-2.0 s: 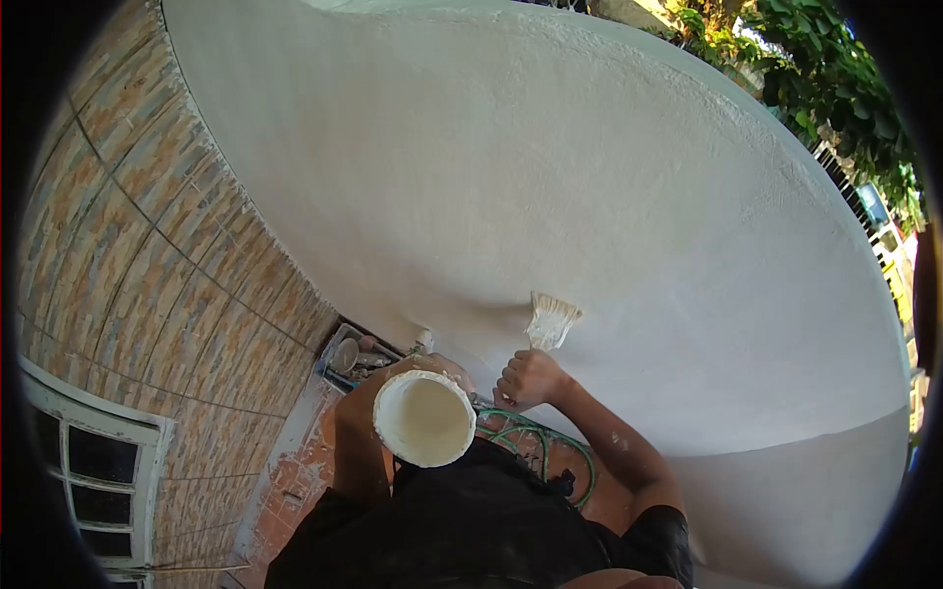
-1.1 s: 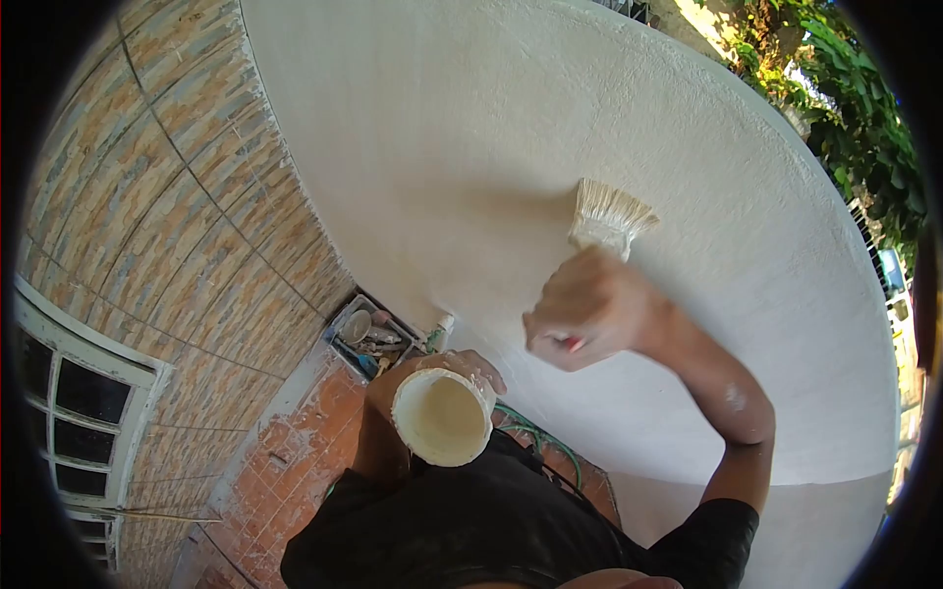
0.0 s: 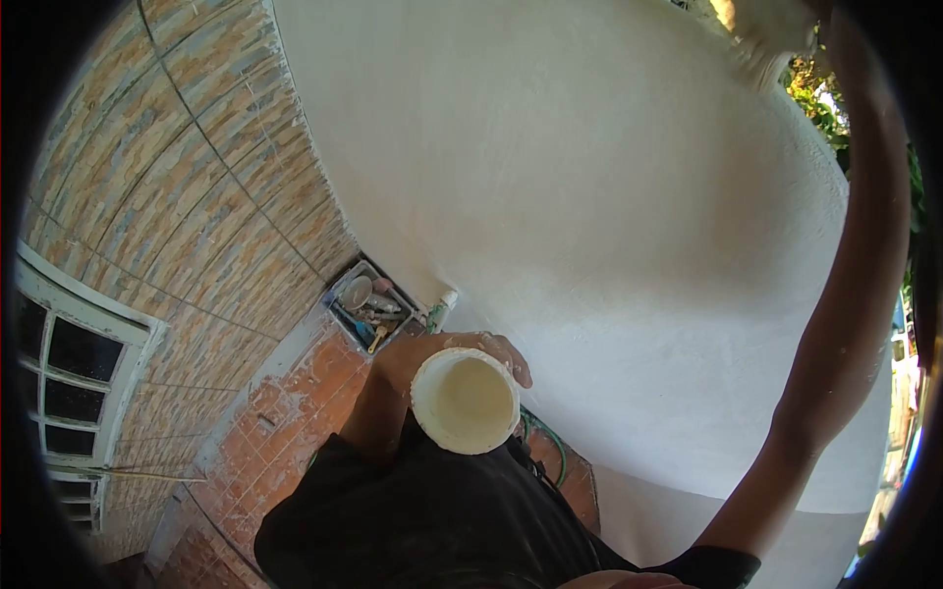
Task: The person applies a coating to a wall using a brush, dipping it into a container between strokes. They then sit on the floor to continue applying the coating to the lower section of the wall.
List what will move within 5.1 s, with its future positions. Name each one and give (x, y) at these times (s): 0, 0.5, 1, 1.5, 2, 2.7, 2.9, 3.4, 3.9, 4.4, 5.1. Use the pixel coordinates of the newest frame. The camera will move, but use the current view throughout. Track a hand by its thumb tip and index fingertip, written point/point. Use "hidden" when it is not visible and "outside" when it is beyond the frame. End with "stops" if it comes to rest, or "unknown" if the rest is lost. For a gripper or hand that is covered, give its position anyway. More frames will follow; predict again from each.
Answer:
white plastic paint container: (466, 399) (454, 413) (443, 426) (459, 430) (436, 425) (444, 413) (472, 435) (464, 389) (475, 363) (466, 346) (494, 360)
wide paint-covered brush: (775, 32) (605, 221) (539, 285) (567, 236) (667, 323) (550, 350) (692, 332) (554, 335) (706, 328) (574, 364) (563, 368)

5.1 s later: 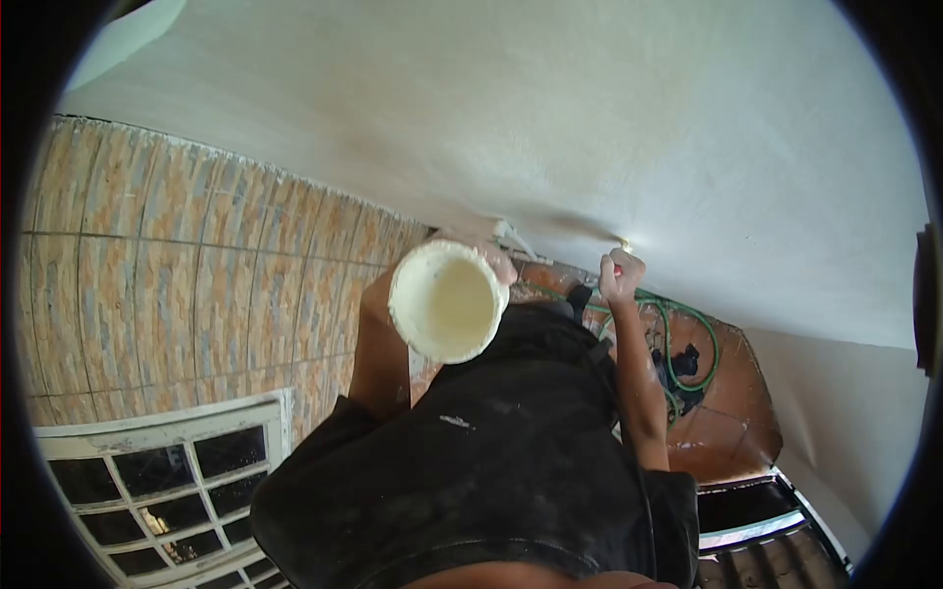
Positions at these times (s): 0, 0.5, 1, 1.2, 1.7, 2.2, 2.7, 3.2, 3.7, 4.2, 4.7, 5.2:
white plastic paint container: (448, 300) (422, 341) (435, 394) (433, 414) (497, 407) (486, 392) (344, 308) (334, 334) (382, 346) (393, 336) (379, 355) (359, 340)
wide paint-covered brush: (623, 249) (604, 217) (607, 199) (643, 255) (690, 459) (649, 492) (597, 418) (666, 179) (658, 236) (636, 231) (618, 235) (600, 238)
left hand: (409, 325)/(466, 282) (401, 357)/(460, 315) (399, 403)/(453, 366) (409, 418)/(461, 385) (440, 418)/(482, 388) (430, 396)/(471, 375) (328, 296)/(362, 295) (327, 334)/(349, 324) (374, 353)/(395, 333) (403, 352)/(426, 274) (372, 389)/(397, 317) (356, 383)/(365, 308)
right hand: (601, 253)/(610, 268) (556, 266)/(576, 278) (538, 307)/(555, 308) (628, 262)/(624, 273) (724, 443)/(703, 449) (671, 506)/(655, 507) (547, 411)/(548, 410) (633, 219)/(630, 223) (653, 255)/(643, 270) (626, 262)/(624, 274) (862, 196)/(729, 283) (603, 248)/(604, 263)

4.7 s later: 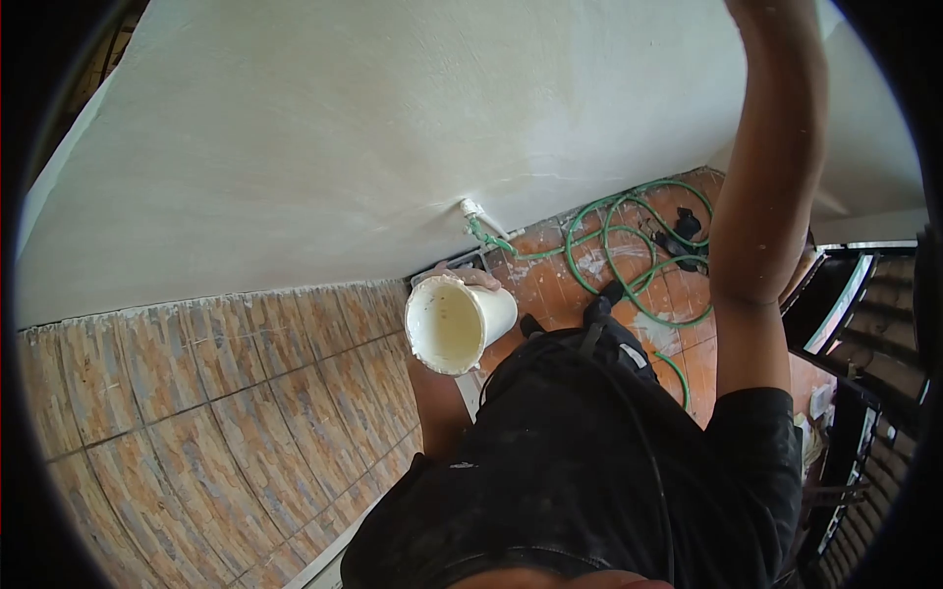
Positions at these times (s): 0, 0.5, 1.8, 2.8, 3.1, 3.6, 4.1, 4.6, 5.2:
white plastic paint container: (457, 322) (423, 339) (391, 358) (379, 409) (377, 402) (376, 370) (412, 327) (457, 308) (467, 340)
wide paint-covered brush: (564, 128) (553, 141) (477, 82) (495, 126) (492, 134) (499, 150) (549, 55) (570, 138) (559, 279)
left hand: (473, 368)/(449, 268) (448, 392)/(409, 299) (429, 383)/(380, 316) (411, 421)/(372, 383) (404, 414)/(371, 377) (398, 385)/(373, 343) (447, 344)/(410, 297) (492, 333)/(451, 285) (492, 363)/(447, 308)

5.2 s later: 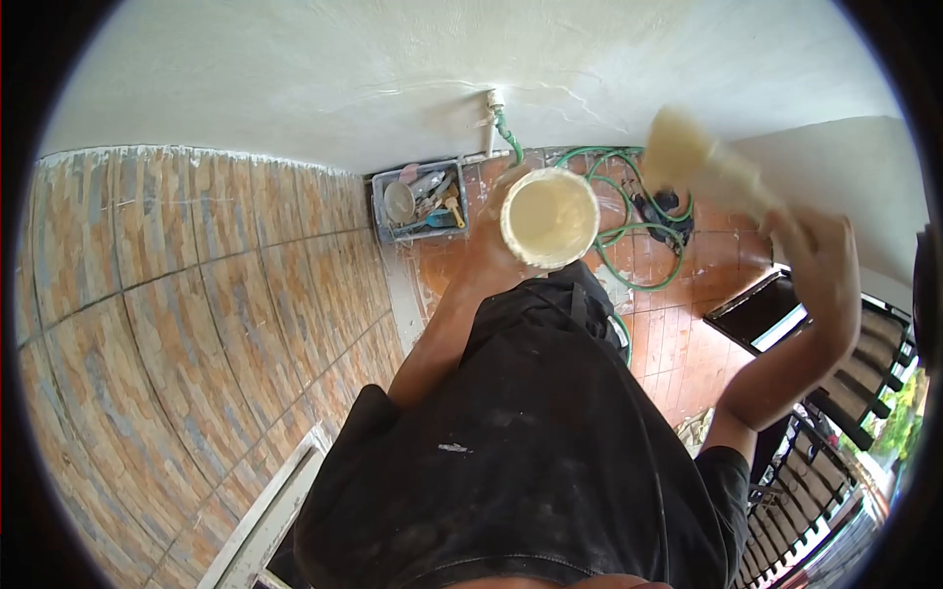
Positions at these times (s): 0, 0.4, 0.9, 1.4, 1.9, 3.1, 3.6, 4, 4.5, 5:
white plastic paint container: (550, 218) (492, 235) (493, 225) (499, 225) (545, 196) (512, 192) (535, 165) (589, 171) (619, 205) (589, 212)
wide paint-covered brush: (719, 174) (664, 52) (700, 17) (694, 78) (670, 53) (700, 69) (774, 165) (753, 187) (665, 203) (610, 202)
left hand: (571, 255)/(537, 171) (527, 266)/(474, 198) (528, 256)/(475, 191) (529, 254)/(480, 194) (577, 233)/(529, 164) (553, 221)/(490, 163) (573, 199)/(521, 129) (608, 206)/(569, 130) (633, 232)/(615, 169) (617, 251)/(588, 170)
right hand: (770, 204)/(772, 220) (676, 64)/(693, 80) (709, 33)/(725, 53) (712, 89)/(721, 107) (691, 67)/(696, 96) (727, 76)/(742, 93) (798, 187)/(785, 192) (788, 214)/(766, 204) (708, 220)/(720, 232) (648, 201)/(651, 205)

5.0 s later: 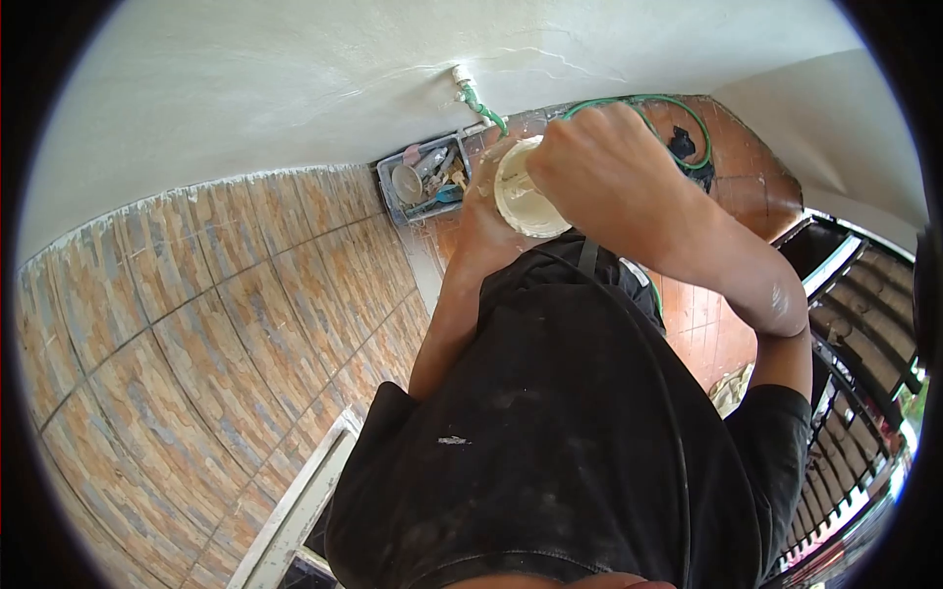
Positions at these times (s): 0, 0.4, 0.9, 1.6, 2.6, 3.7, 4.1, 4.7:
white plastic paint container: (529, 188) (520, 180) (510, 153) (529, 141) (521, 145) (544, 166) (538, 161) (550, 174)
wide paint-covered brush: (523, 183) (512, 178) (542, 148) (603, 151) (593, 146) (628, 160) (658, 167) (662, 175)
left hand: (569, 226)/(521, 144) (568, 219)/(512, 134) (549, 186)/(489, 111) (561, 174)/(505, 100) (554, 176)/(496, 106) (559, 193)/(524, 129) (559, 193)/(515, 122) (570, 205)/(532, 130)
right hand: (571, 173)/(577, 176) (560, 162)/(564, 165) (606, 159)/(613, 154) (666, 184)/(667, 164) (679, 177)/(667, 159) (710, 183)/(689, 143) (719, 198)/(716, 165) (709, 190)/(734, 227)

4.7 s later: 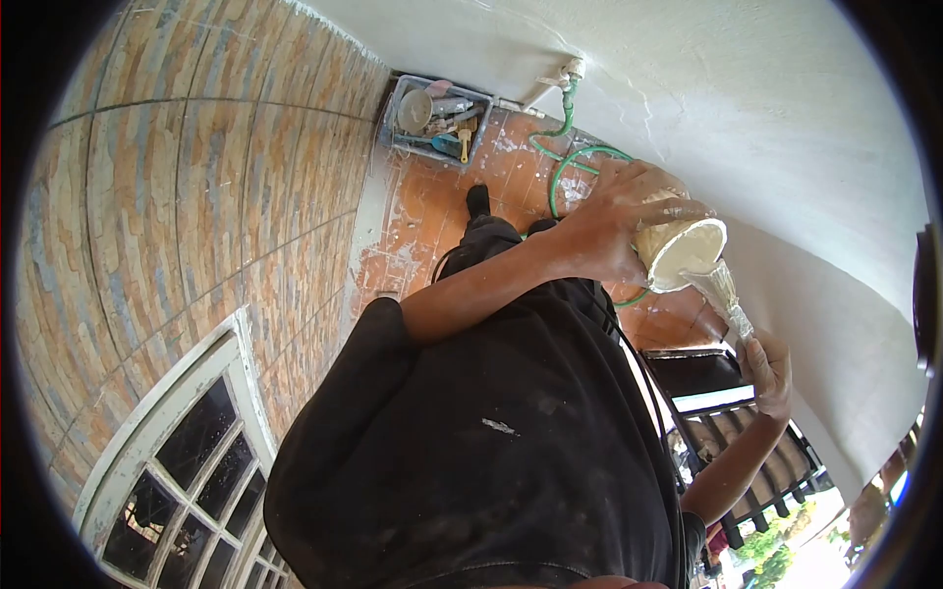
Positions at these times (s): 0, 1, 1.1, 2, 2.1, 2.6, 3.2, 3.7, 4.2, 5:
white plastic paint container: (681, 252) (661, 191) (660, 180) (720, 196) (718, 195) (691, 198) (652, 207) (632, 193) (548, 191) (514, 201)
wide paint-covered brush: (725, 299) (697, 250) (693, 232) (719, 120) (700, 129) (740, 104) (724, 119) (816, 182) (689, 145) (746, 117)
left hand: (667, 279)/(705, 219) (661, 250)/(673, 171) (663, 232)/(669, 157) (731, 248)/(706, 130) (730, 246)/(704, 126) (701, 247)/(679, 132) (662, 263)/(639, 150) (644, 253)/(632, 137) (570, 257)/(549, 151) (549, 248)/(520, 155)
right hand: (754, 336)/(743, 363) (705, 297)/(674, 303) (699, 282)/(670, 286) (711, 143)/(692, 148) (696, 150)/(675, 155) (730, 134)/(702, 136) (726, 136)/(698, 150) (810, 203)/(777, 212) (696, 151)/(680, 167) (738, 134)/(710, 148)

